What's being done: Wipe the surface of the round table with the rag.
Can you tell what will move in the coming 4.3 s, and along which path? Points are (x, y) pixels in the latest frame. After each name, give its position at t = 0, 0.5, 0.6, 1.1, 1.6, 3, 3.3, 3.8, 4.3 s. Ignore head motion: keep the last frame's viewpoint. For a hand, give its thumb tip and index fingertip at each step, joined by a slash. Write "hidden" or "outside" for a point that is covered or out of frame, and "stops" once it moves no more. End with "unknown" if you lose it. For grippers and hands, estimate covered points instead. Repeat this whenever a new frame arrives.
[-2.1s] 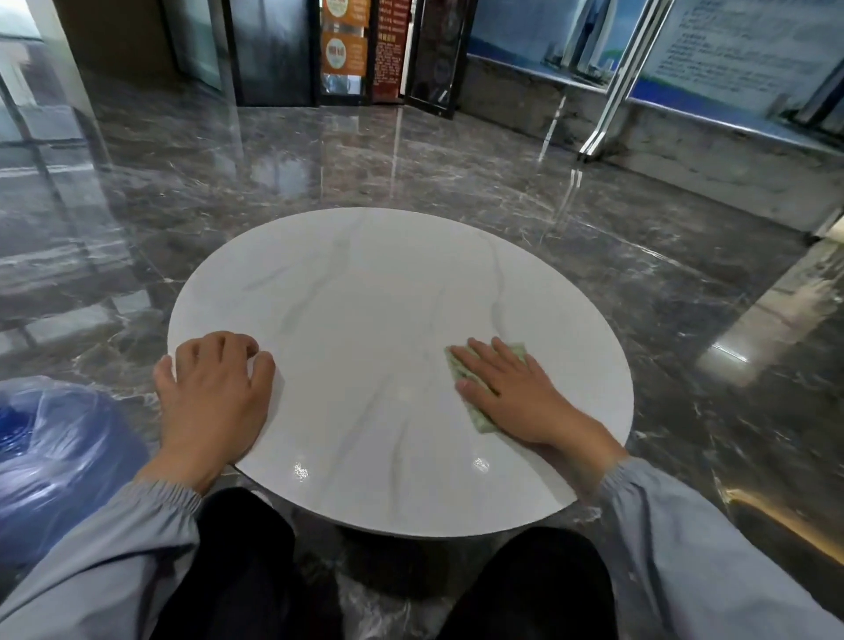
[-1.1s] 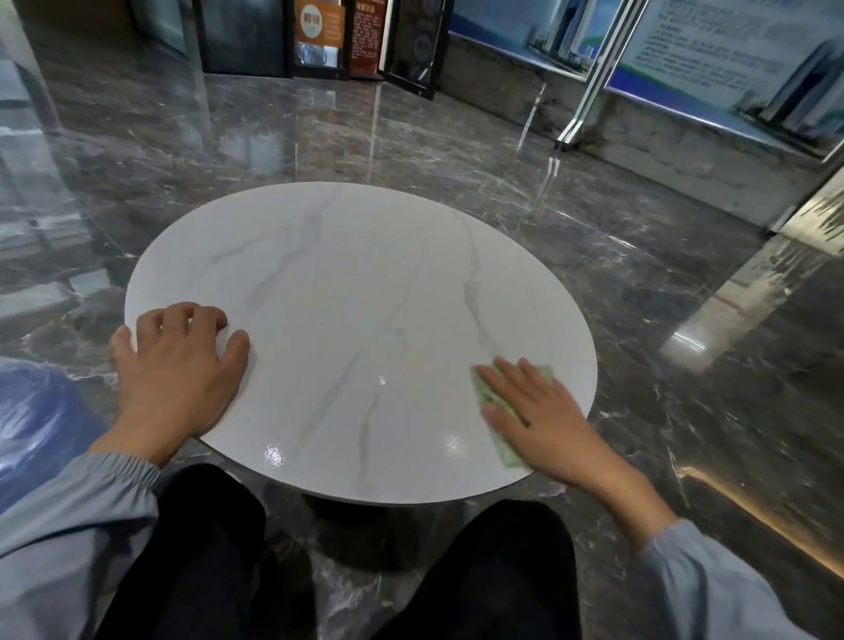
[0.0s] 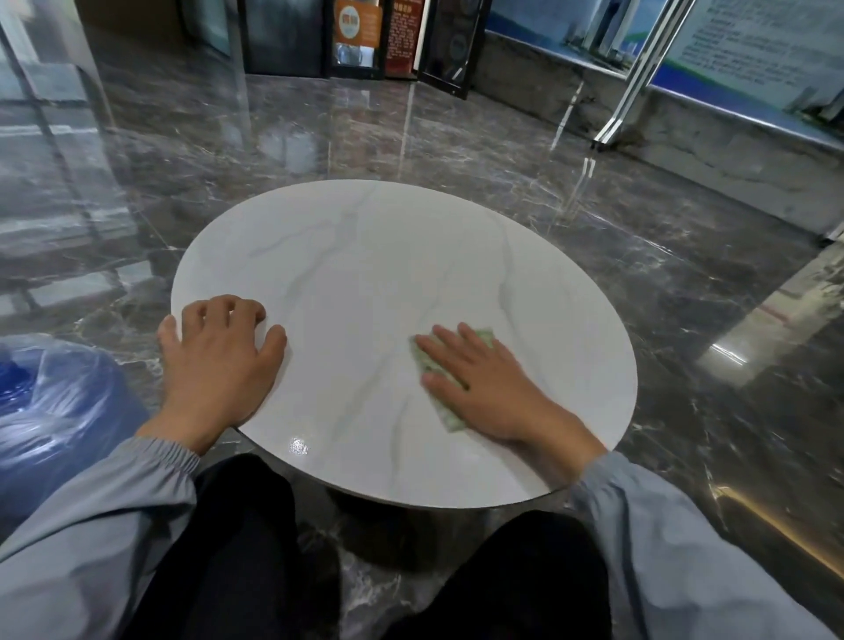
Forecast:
green striped rag: (454, 379) (519, 321) (434, 345) (486, 322) (523, 291) (467, 265) (289, 377) (478, 275) (548, 271)
left hand: (272, 328)/(256, 324) (273, 325)/(257, 326) (269, 322)/(256, 326) (258, 322)/(252, 322) (250, 307)/(249, 313) (234, 299)/(249, 303) (195, 290)/(215, 272) (205, 293)/(222, 283) (216, 293)/(233, 287)
right hand: (428, 373)/(420, 332) (490, 308)/(491, 285) (403, 342)/(393, 308) (456, 314)/(453, 287) (498, 279)/(501, 262) (443, 256)/(443, 239) (248, 396)/(224, 363) (449, 268)/(453, 250) (520, 258)/(525, 250)

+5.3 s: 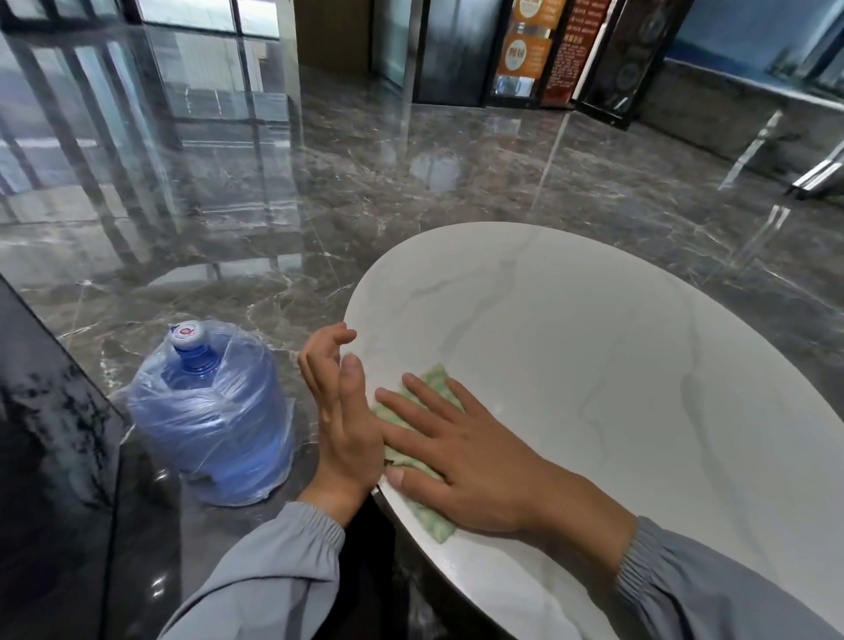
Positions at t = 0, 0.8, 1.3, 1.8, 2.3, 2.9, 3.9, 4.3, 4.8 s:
green striped rag: (425, 451) (471, 529) (408, 389) (466, 317) (598, 324) (398, 289) (725, 324) (440, 278) (630, 303)
left hand: (341, 358)/(349, 330) (330, 362)/(341, 344) (339, 363)/(346, 345) (433, 371)/(418, 364) (441, 381)/(433, 377) (428, 383)/(429, 375) (461, 374)/(461, 357) stops
right hand: (392, 467)/(365, 413) (446, 548)/(411, 488) (381, 387)/(365, 348) (439, 306)/(437, 282) (566, 312)/(568, 291) (376, 285)/(369, 261) (694, 307)/(702, 298) (416, 278)/(410, 257) (603, 291)/(606, 277)

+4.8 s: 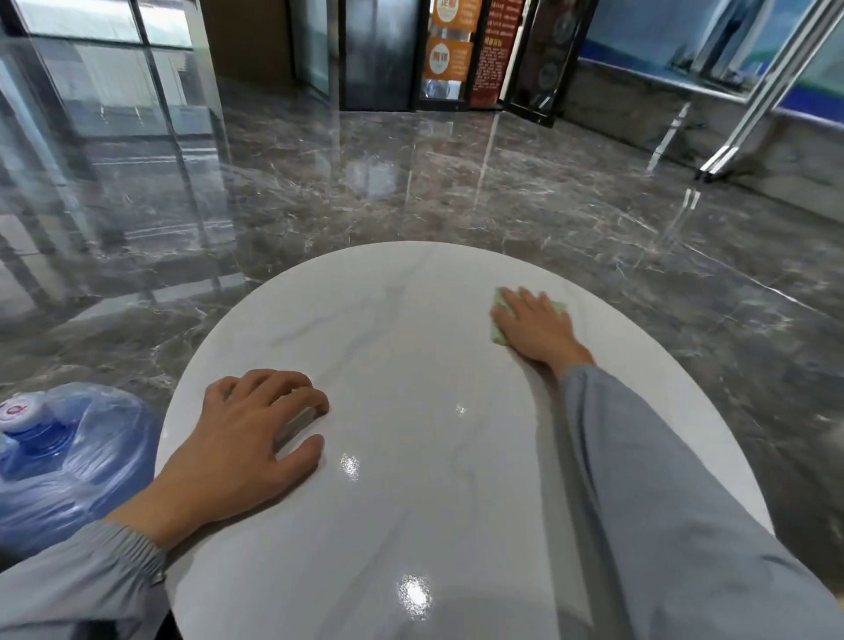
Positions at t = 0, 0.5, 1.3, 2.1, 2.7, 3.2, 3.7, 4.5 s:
green striped rag: (527, 319) (656, 374) (286, 320) (206, 383) (229, 592) (279, 375) (449, 282) (518, 272)
left hand: (317, 437)/(325, 410) (319, 438)/(325, 413) (308, 435)/(321, 419) (239, 417)/(247, 437) (168, 399)/(193, 408) (234, 374)/(239, 375) (284, 375)/(284, 348) (287, 379)/(286, 351)
right hand: (498, 310)/(504, 292) (623, 360)/(630, 344) (253, 325)/(247, 297) (220, 446)/(160, 408) outside/(167, 631) (244, 375)/(236, 344) (422, 273)/(427, 259) (494, 262)/(496, 253)

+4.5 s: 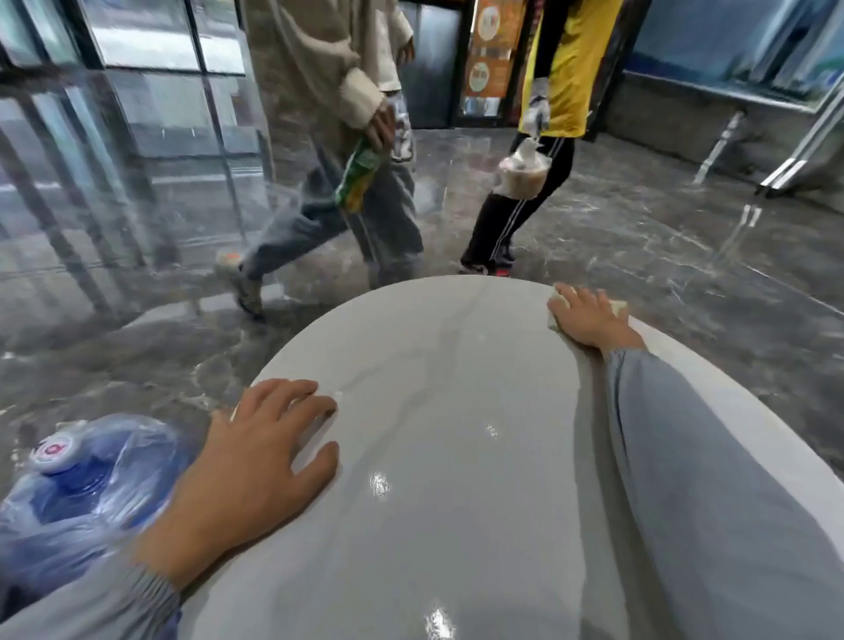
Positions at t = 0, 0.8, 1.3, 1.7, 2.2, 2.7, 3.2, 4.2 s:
green striped rag: (584, 313) (366, 357) (526, 448) (533, 623) outside (399, 439) (366, 332) outside
left hand: (332, 448)/(330, 409) (335, 448)/(332, 405) (332, 444)/(330, 406) (331, 446)/(329, 408) (331, 445)/(331, 409) (306, 428)/(308, 400) (272, 399)/(273, 385) (150, 516)/(207, 482)
right hand: (558, 302)/(558, 290) (333, 359)/(326, 328) (493, 443)/(488, 398) (486, 617)/(475, 529) outside/(343, 598) (355, 428)/(362, 381) (331, 326)/(333, 304) outside

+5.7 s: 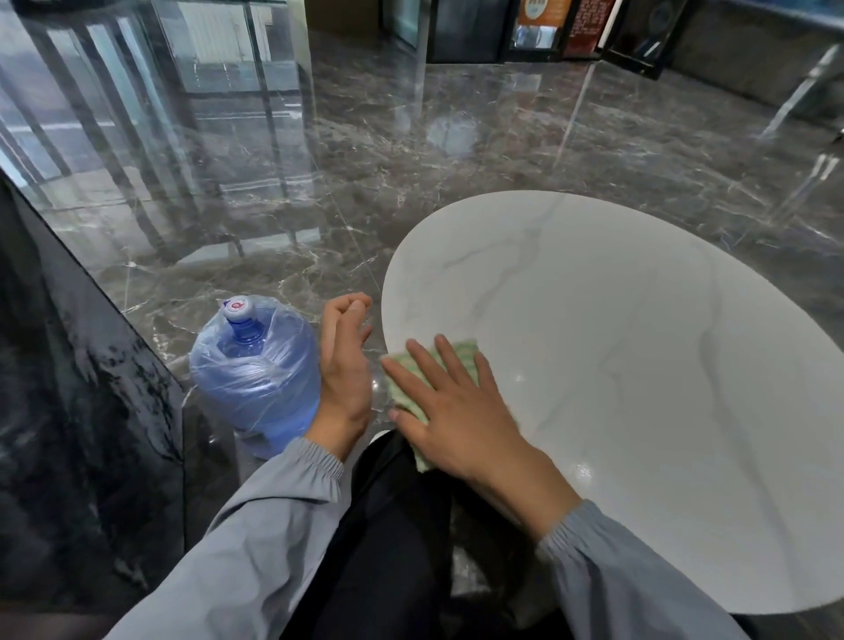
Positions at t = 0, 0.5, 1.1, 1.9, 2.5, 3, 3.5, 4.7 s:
green striped rag: (434, 399) (567, 515) (666, 550) (753, 578) (790, 576) outside (726, 584) outside
left hand: (357, 307)/(373, 300) (501, 369)/(495, 357) (554, 423)/(548, 415) (554, 432)/(549, 416) stops
right hand: (394, 407)/(386, 355) (558, 590)/(526, 489) (631, 601)/(626, 516) (731, 565)/(719, 505) (782, 541)/outside outside (729, 553)/(831, 577) outside

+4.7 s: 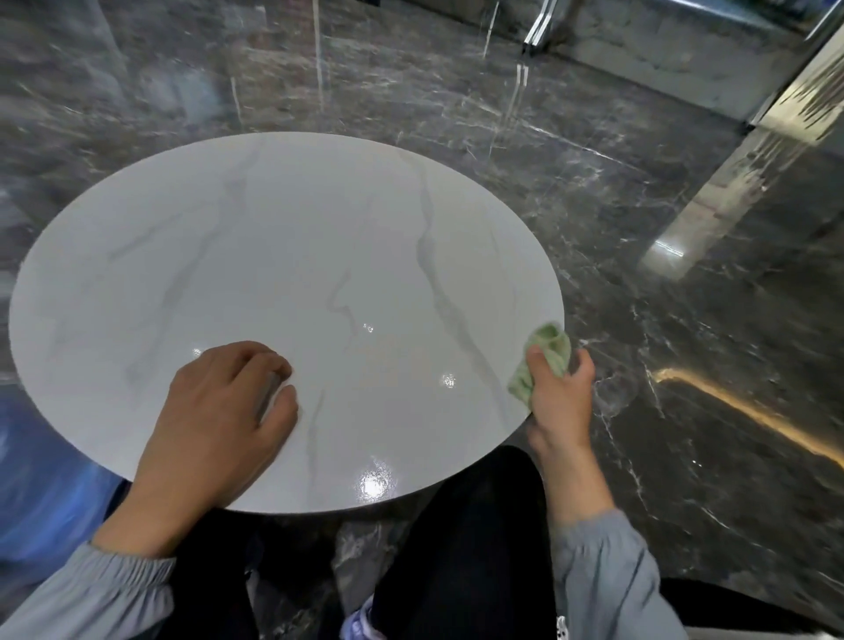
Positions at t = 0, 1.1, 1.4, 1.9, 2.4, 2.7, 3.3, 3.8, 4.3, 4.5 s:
green striped rag: (541, 362) (483, 445) (394, 515) (398, 497) (527, 395) (535, 363) (473, 386) (474, 358) (374, 463) (480, 380)
right hand: (532, 348)/(559, 345) (476, 417)/(479, 433) (408, 460)/(398, 481) (410, 452)/(404, 456) (525, 362)/(527, 376) (551, 343)/(547, 339) (501, 346)/(499, 323) (479, 342)/(487, 305) (347, 486)/(338, 411) (467, 362)/(475, 317)

